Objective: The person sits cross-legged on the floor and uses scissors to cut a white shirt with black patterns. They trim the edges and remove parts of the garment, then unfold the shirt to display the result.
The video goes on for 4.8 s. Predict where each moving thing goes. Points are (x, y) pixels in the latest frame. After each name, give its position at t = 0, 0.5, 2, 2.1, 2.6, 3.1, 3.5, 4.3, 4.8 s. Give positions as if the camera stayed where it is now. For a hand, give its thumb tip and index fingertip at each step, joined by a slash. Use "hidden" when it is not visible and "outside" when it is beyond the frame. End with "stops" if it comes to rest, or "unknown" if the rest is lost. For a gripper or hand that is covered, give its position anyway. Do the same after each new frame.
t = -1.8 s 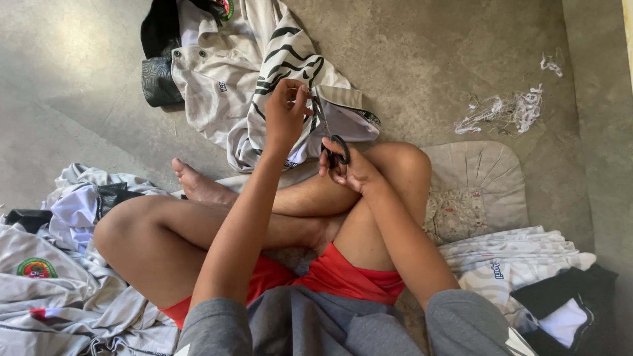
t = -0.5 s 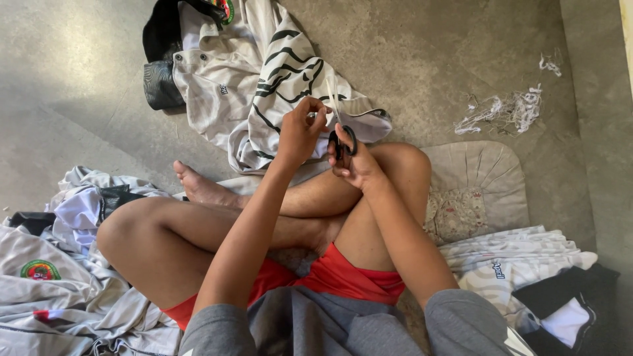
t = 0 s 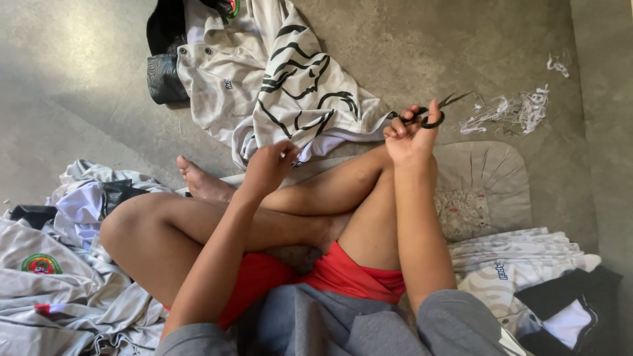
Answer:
black-handled scissors: (431, 109) (408, 102) (321, 122) (327, 118) (331, 121) (321, 123) (329, 120) stops
white polo shirt with black patterns: (265, 79) (263, 82) (237, 65) (239, 65) (237, 70) (234, 72) (236, 74) stops
left hand: (297, 153)/(296, 153) (356, 149)/(362, 120) (284, 142)/(284, 135) (281, 140)/(285, 132) (288, 148)/(284, 132) (279, 138)/(280, 132) (274, 132)/(273, 130) (286, 144)/(285, 130) (279, 134)/(278, 134)
right hand: (436, 100)/(415, 107) (376, 108)/(383, 108) (296, 134)/(304, 129) (305, 130)/(310, 127) (303, 132)/(313, 127) (296, 133)/(304, 130) (306, 130)/(313, 128) stops

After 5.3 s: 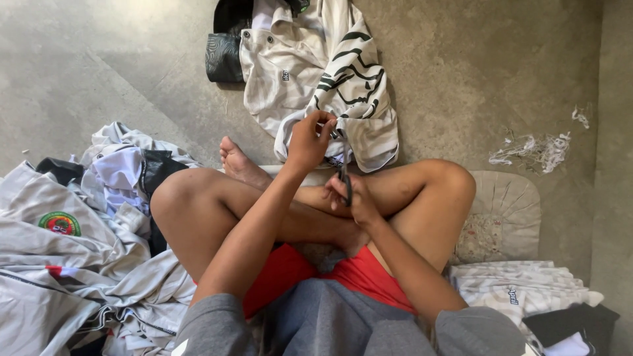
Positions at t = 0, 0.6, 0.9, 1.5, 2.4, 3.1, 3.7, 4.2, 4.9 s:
black-handled scissors: (345, 173) (342, 166) (342, 167) (341, 167) (347, 157) (386, 142) (354, 140) (362, 139) (366, 137)
left hand: (333, 122)/(333, 122) (329, 121)/(331, 123) (327, 121)/(329, 123) (328, 123)/(329, 126) (338, 129)/(339, 131) (305, 101)/(307, 107) (323, 143)/(328, 135) (332, 144)/(338, 137) (338, 142)/(340, 140)
right hand: (332, 177)/(325, 185) (337, 172)/(327, 189) (337, 173)/(328, 190) (337, 170)/(328, 188) (349, 155)/(334, 175) (378, 143)/(365, 154) (331, 149)/(344, 143) (344, 148)/(351, 141) (347, 150)/(352, 142)

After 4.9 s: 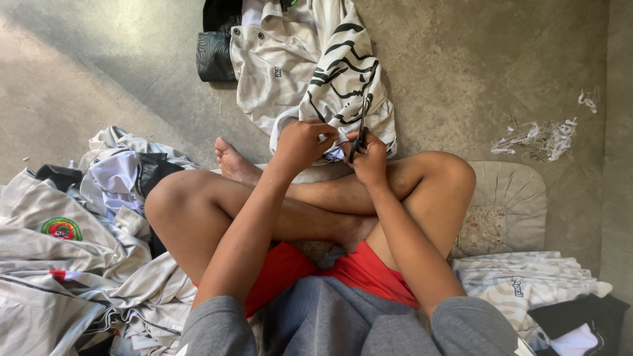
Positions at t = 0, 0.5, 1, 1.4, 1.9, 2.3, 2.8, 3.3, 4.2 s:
black-handled scissors: (361, 131) (360, 130) (373, 131) (399, 122) (399, 123) (410, 123) (366, 134) (406, 124) (343, 127)
white polo shirt with black patterns: (304, 69) (303, 70) (303, 71) (301, 70) (299, 68) (302, 69) (306, 64) (300, 65) (329, 68)
left hand: (332, 137)/(334, 135) (332, 139)/(329, 137) (340, 150)/(337, 128) (348, 171)/(343, 154) (352, 155)/(351, 151) (332, 121)/(333, 126) (345, 155)/(335, 133) (333, 130)/(325, 104) (331, 152)/(327, 145)
right hand: (342, 145)/(347, 137) (341, 145)/(346, 137) (352, 135)/(356, 133) (382, 124)/(380, 130) (387, 121)/(384, 128) (400, 118)/(396, 125) (344, 143)/(351, 137) (389, 121)/(389, 121) (350, 139)/(346, 131)

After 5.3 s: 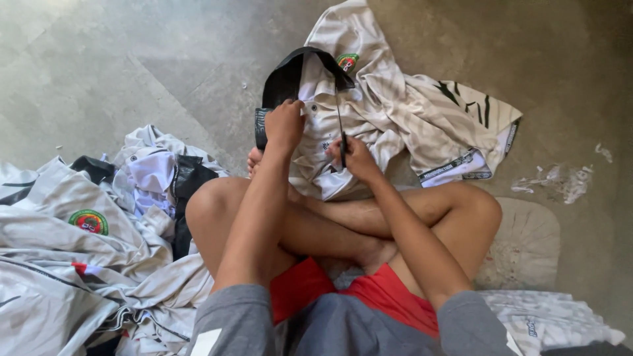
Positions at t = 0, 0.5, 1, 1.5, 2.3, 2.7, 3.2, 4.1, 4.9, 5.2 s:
black-handled scissors: (342, 134) (340, 145) (339, 150) (339, 151) (323, 131) (322, 129) (323, 128) (394, 124) (373, 129) (375, 129)
left hand: (302, 120)/(302, 108) (302, 109)/(298, 107) (306, 116)/(305, 108) (301, 106)/(295, 108) (308, 101)/(305, 104) (308, 100)/(307, 105) (305, 97)/(304, 101) (346, 101)/(319, 101) (283, 77)/(290, 76) (270, 83)/(276, 84)
right hand: (328, 147)/(330, 146) (329, 154)/(333, 162) (329, 160)/(332, 165) (327, 160)/(332, 166) (327, 128)/(315, 152) (325, 124)/(314, 146) (328, 123)/(320, 146) (380, 125)/(383, 124) (363, 130)/(368, 133) (363, 133)/(368, 134)

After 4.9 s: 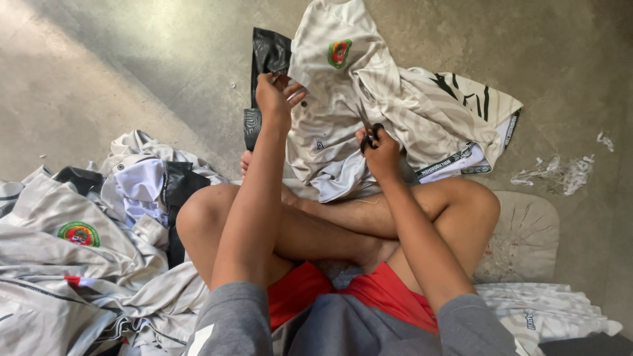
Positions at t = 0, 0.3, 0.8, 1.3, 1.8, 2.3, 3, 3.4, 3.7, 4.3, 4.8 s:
black-handled scissors: (368, 129) (370, 128) (366, 132) (383, 138) (395, 139) (393, 137) (536, 156) (605, 223) (549, 156) (352, 178) (365, 188)
left hand: (272, 76)/(280, 74) (259, 82)/(266, 83) (277, 87)/(266, 79) (293, 110)/(273, 104) (317, 131)/(312, 124) (331, 133)/(330, 130) (533, 154)/(521, 154) (577, 197)/(576, 184) (507, 156)/(510, 152) (333, 177)/(317, 167) (339, 181)/(334, 173)
right hand: (358, 130)/(364, 132) (358, 133)/(363, 134) (365, 141)/(367, 138) (380, 146)/(384, 146) (388, 149)/(391, 149) (387, 150)/(390, 151) (513, 137)/(510, 142) (589, 200)/(586, 204) (537, 142)/(536, 150) (356, 190)/(364, 185) (364, 211)/(372, 202)

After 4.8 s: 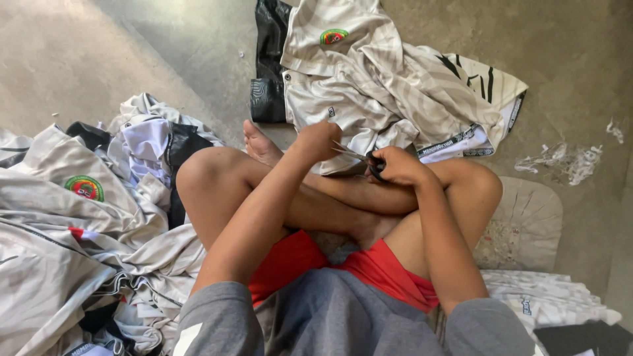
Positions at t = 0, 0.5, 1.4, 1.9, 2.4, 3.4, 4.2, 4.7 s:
black-handled scissors: (366, 158) (373, 137) (277, 80) (295, 108) (318, 107) (374, 120) (401, 117) (376, 129)
white polo shirt with black patterns: (372, 84) (375, 88) (376, 88) (377, 87) (372, 89) (361, 83) (367, 75) (362, 75)
left hand: (341, 152)/(336, 145) (363, 162)/(364, 158) (248, 88)/(238, 86) (261, 83)/(256, 87) (285, 88)/(272, 95) (323, 125)/(316, 107) (314, 78)/(314, 86) (340, 86)/(325, 77)
right hand: (364, 181)/(372, 173) (361, 160)/(368, 154) (268, 102)/(279, 95) (301, 123)/(303, 121) (298, 117)/(308, 116) (371, 132)/(370, 123) (380, 126)/(398, 124) (355, 141)/(366, 138)

